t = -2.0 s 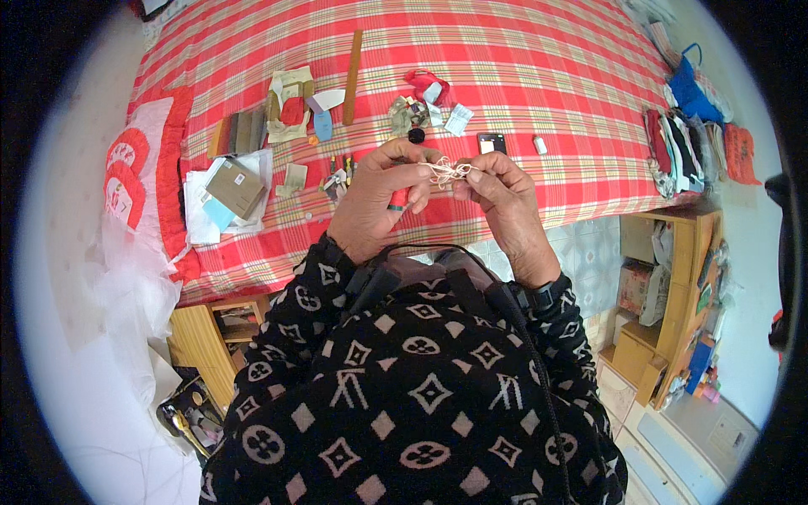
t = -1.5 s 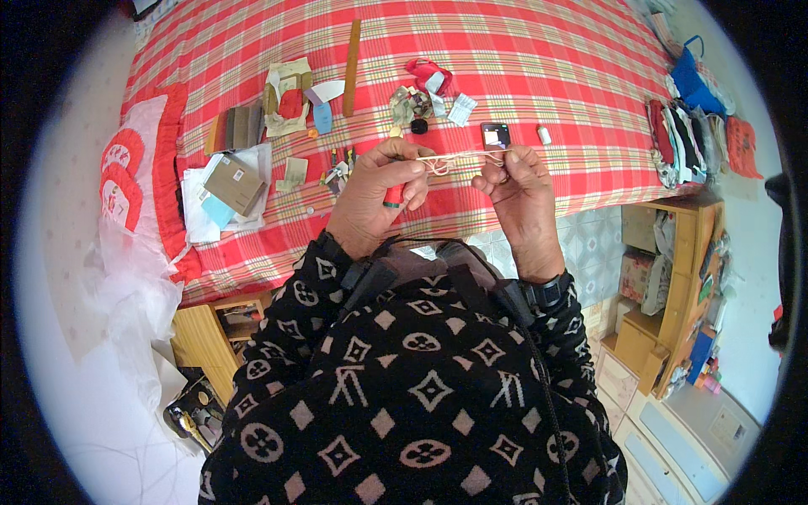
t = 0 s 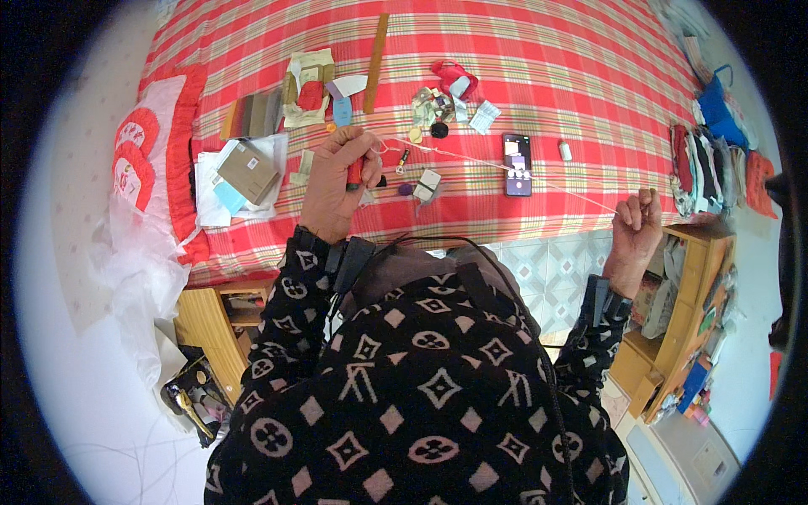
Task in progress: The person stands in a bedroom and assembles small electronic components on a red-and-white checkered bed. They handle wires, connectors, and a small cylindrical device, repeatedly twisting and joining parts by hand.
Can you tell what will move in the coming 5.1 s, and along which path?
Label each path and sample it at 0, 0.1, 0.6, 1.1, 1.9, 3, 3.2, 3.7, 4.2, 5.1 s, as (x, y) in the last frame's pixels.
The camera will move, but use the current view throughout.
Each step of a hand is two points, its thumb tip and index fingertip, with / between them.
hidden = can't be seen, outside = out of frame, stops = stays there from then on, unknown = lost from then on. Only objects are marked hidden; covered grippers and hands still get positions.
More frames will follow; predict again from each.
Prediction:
thin pale string: (477, 162) (477, 162) (445, 171) (448, 171) (475, 190) (462, 200) (474, 201) (465, 178) (493, 181) (492, 186)
small red cylindrical tool with dark green end: (355, 174) (351, 173) (359, 170) (404, 194) (386, 201) (406, 165) (416, 165) (410, 171) (426, 185) (453, 169)
left hand: (366, 136)/(368, 138) (360, 135)/(362, 137) (376, 133)/(376, 133) (438, 161)/(438, 158) (416, 171)/(417, 167) (430, 136)/(431, 131) (443, 137)/(444, 130) (434, 141)/(435, 136) (459, 157)/(465, 152) (480, 180)/(483, 183)
right hand: (659, 194)/(651, 201) (664, 202)/(655, 202) (579, 264)/(580, 259) (459, 179)/(455, 171) (533, 184)/(536, 179) (504, 259)/(504, 255) (497, 214)/(496, 198) (476, 179)/(464, 175) (512, 174)/(499, 184) (513, 176)/(498, 189)

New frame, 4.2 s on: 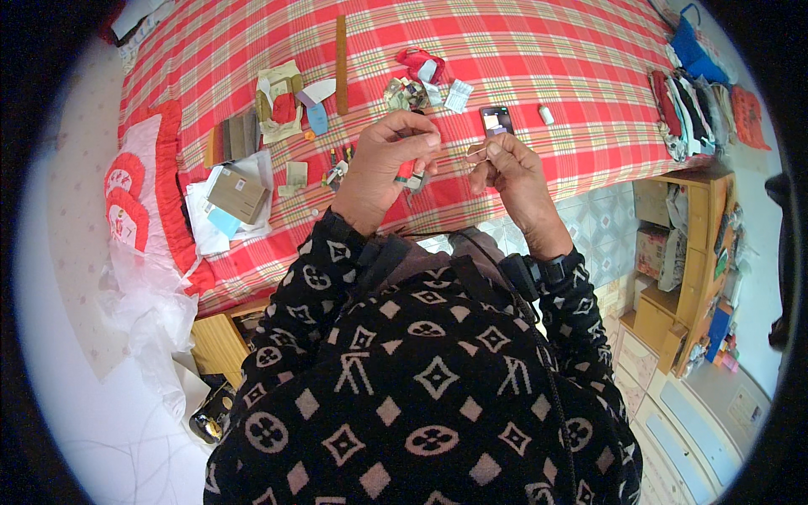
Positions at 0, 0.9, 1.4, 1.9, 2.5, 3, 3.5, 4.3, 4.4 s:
thin pale string: (472, 154) (472, 159) (469, 159) (478, 160) (481, 148) (489, 154) (483, 168) stops
small red cylindrical tool with dark green end: (405, 170) (429, 150) (424, 144) (431, 155) (427, 156) (429, 159) (426, 193) stops
left hand: (432, 136)/(437, 130) (459, 156)/(463, 158) (452, 147)/(454, 147) (461, 164)/(466, 163) (466, 162)/(470, 142) (466, 166)/(470, 167) stops
right hand: (491, 143)/(480, 156) (492, 145)/(479, 161) (485, 156)/(478, 174) (494, 143)/(486, 163) (502, 137)/(487, 153) (518, 137)/(504, 152) (494, 164)/(489, 170) (496, 168)/(491, 149) (491, 167)/(486, 150)

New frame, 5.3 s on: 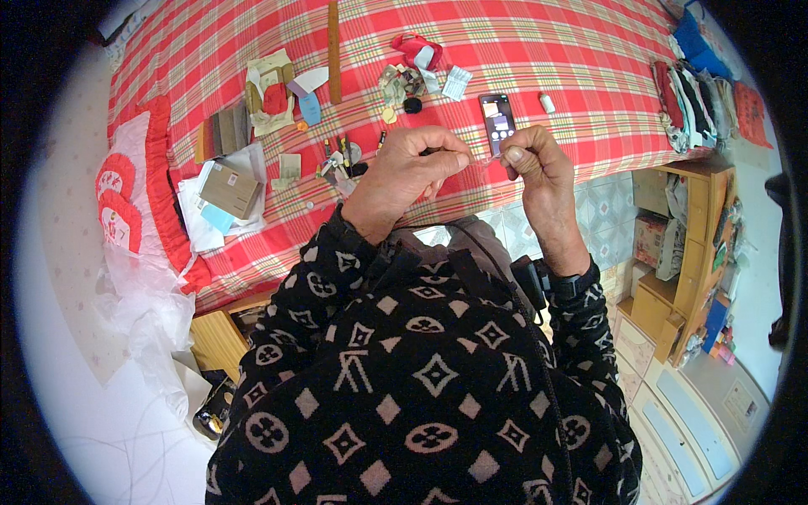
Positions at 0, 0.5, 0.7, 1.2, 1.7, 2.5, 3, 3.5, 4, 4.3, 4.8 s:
thin pale string: (486, 159) (492, 150) (494, 156) (498, 205) (519, 236) (518, 281) (517, 270) (501, 256) (489, 238) (479, 241) (483, 233)
small red cylindrical tool with dark green end: (429, 153) (422, 138) (428, 140) (457, 195) (469, 222) (481, 263) (472, 253) (458, 229) (449, 216) (444, 211) (435, 200)
left hand: (464, 157)/(467, 162) (462, 144)/(469, 147) (471, 148)/(477, 147) (491, 211)/(488, 209) (506, 239)/(506, 241) (508, 277)/(509, 279) (508, 277)/(513, 265) (493, 251)/(493, 250) (480, 237)/(481, 235) (468, 231)/(466, 227) (459, 215)/(455, 211)
right hand: (506, 149)/(508, 152) (522, 143)/(521, 144) (514, 155)/(513, 151) (511, 204)/(524, 193) (532, 236)/(539, 221) (531, 287)/(530, 286) (525, 275)/(524, 271) (527, 269)/(523, 265) (493, 245)/(490, 239) (495, 249)/(484, 243) (508, 247)/(494, 240)

